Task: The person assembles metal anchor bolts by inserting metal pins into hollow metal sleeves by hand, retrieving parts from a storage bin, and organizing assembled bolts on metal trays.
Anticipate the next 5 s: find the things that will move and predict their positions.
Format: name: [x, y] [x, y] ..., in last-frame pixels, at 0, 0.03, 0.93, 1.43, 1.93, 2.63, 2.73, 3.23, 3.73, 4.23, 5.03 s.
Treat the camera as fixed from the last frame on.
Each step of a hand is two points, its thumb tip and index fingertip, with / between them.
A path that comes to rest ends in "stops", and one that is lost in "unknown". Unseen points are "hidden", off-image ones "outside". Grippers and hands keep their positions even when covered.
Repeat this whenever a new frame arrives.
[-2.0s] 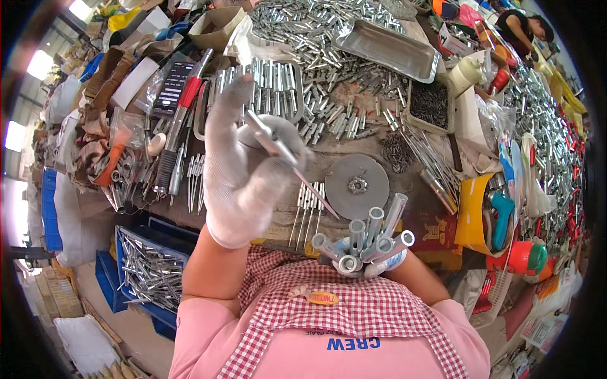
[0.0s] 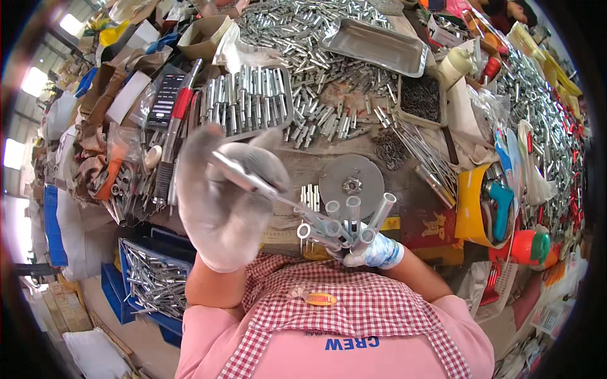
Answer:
bundle of hollow metal sleeves: [346, 230] [346, 230] [358, 228] [366, 226] [363, 215] [340, 240] [339, 242] [348, 255] [352, 257] [341, 252] [318, 249]
metal pin: [303, 199] [303, 199] hidden hidden [303, 200] [287, 161] [303, 170] [353, 217] hidden hidden hidden
metal pin: [310, 201] [310, 201] [310, 201] [310, 201] [310, 201] [310, 201] [310, 201] [310, 201] [310, 201] [327, 190] [352, 173]
left hand: [270, 196]/[210, 107] [286, 210]/[226, 114] [329, 229]/[345, 178] [344, 259]/[365, 223] [303, 206]/[296, 197] [284, 161]/[249, 92] [313, 183]/[283, 103] [337, 219]/[357, 184] [315, 179]/[310, 138] [311, 205]/[302, 192] [346, 187]/[343, 111]
right hand: [342, 265]/[320, 238] [339, 265]/[319, 238] [343, 268]/[324, 241] [346, 261]/[324, 238] [361, 258]/[331, 227] [344, 270]/[322, 250] [343, 271]/[321, 251] [345, 279]/[315, 250] [357, 276]/[324, 251] [345, 276]/[323, 255] [336, 278]/[308, 232]

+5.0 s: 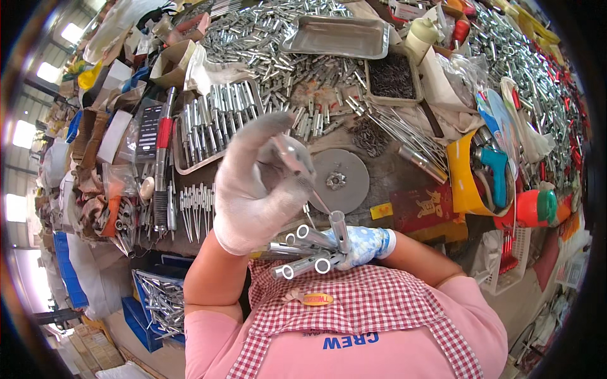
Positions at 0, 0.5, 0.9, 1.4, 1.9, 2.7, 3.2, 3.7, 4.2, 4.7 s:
bundle of hollow metal sleeves: [313, 248] [323, 253] [332, 237] [329, 223] [326, 222] [337, 225] [337, 225] [329, 215] [264, 210] hidden
metal pin: [307, 210] [305, 202] [304, 197] [293, 187] [265, 210] hidden hidden hidden hidden hidden
left hand: [308, 186]/[288, 113] [333, 197]/[337, 195] [312, 210]/[297, 194] [288, 190]/[279, 171] [282, 229]/[221, 145] [319, 237]/[323, 203] [318, 238]/[329, 210] [268, 266]/[222, 171] [282, 215]/[216, 200] [283, 232]/[275, 204]
right hand: [335, 275]/[300, 234] [339, 276]/[302, 242] [342, 267]/[316, 248] [337, 263]/[316, 244] [330, 258]/[307, 210] [333, 254]/[309, 203] [336, 253]/[309, 200] [328, 253]/[302, 220] [265, 212]/[259, 181] [277, 233]/[262, 197]

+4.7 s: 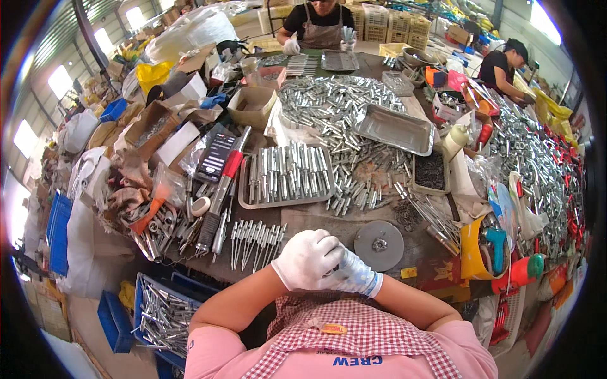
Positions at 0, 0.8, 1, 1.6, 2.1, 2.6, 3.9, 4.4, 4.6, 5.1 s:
bundle of hollow metal sleeves: hidden hidden hidden [294, 150] [267, 151] [252, 169] hidden hidden hidden hidden
left hand: [339, 276]/[340, 253] [335, 264]/[333, 252] [332, 256]/[326, 246] [310, 129]/[305, 131] [270, 128]/[269, 128] [254, 145]/[258, 155] [280, 145]/[272, 148] [272, 133]/[270, 142] [267, 141]/[269, 142] [281, 158]/[271, 153]
right hand: [323, 279]/[316, 247] [337, 190]/[339, 181] [322, 179]/[327, 159] [328, 150]/[326, 145] [326, 150]/[323, 146] [331, 159]/[327, 155] [286, 169]/[290, 158] [279, 171]/[287, 168] [277, 170]/[281, 171] [350, 141]/[356, 129]

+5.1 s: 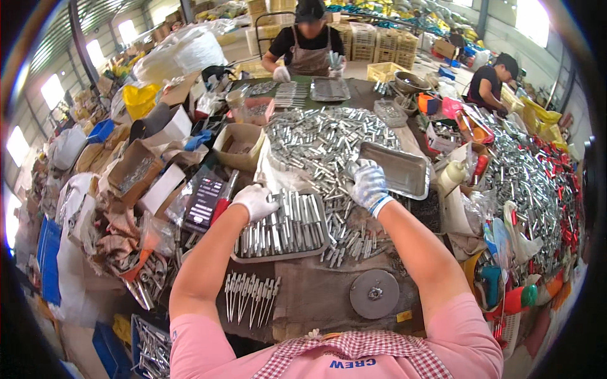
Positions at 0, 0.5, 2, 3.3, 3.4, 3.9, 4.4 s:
metal tray filled with assembled bolts: [280, 227] [280, 227] [283, 222] [318, 163] [332, 152] [345, 145] [316, 138]
empty metal tray: [394, 171] [413, 130] [398, 200] stops
left hand: [275, 204]/[265, 197] [340, 153]/[334, 142] [227, 237]/[226, 231] [254, 171]/[255, 167] [273, 158]/[276, 154] [287, 146]/[289, 145] [271, 140]/[271, 139]
right hand: [347, 185]/[352, 171] [397, 145]/[398, 141] [338, 215]/[338, 213] [367, 159]/[364, 158] [381, 151]/[378, 149] [380, 143]/[378, 141] [361, 142]/[362, 141]

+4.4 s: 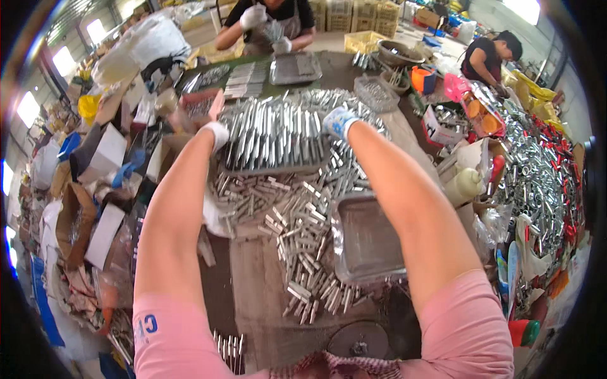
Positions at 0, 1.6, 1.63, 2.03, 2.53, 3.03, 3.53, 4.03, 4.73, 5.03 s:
empty metal tray: [372, 239] [244, 266] [241, 264] [227, 280] [236, 276] stops
left hand: [221, 144]/[222, 142] outside outside outside outside [158, 369]/[141, 366] outside/[141, 374] outside/[148, 378] outside outside
right hand: [335, 136]/[336, 134] [252, 304]/[255, 300] [251, 300]/[254, 296] [243, 319]/[228, 296] outside outside outside outside outside outside

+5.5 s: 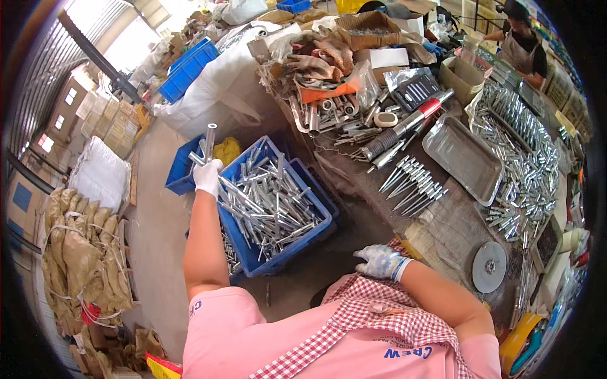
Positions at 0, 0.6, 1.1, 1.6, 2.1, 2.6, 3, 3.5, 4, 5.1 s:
handful of metal sleeves with rods: [206, 153] [337, 194] [473, 247] [471, 258] [491, 237] [490, 251] [490, 260] [492, 252] [496, 267] [479, 279]
left hand: [217, 163]/[215, 163] [350, 215]/[357, 186] [474, 267]/[486, 254] [482, 252]/[481, 253] [492, 216]/[493, 221] [497, 244]/[494, 247] [501, 244]/[503, 249] [502, 248]/[498, 251] [488, 291]/[502, 292] [480, 301]/[481, 278]
right hand: [357, 268]/[357, 254] [358, 265]/[373, 226] [458, 319]/[455, 306] [453, 315]/[431, 315] [465, 332]/[452, 337] [519, 321]/[526, 305] [463, 311]/[490, 294] [481, 293]/[484, 291] [493, 294]/[496, 277] [474, 276]/[472, 265]

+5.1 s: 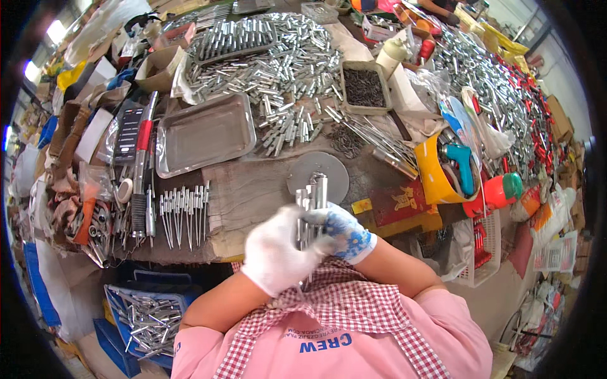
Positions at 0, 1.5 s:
handful of metal sleeves with rods: [311, 216] [253, 221]
left hand: [330, 237]/[307, 218] [272, 253]/[228, 177]
right hand: [306, 215]/[297, 207] [254, 251]/[249, 213]

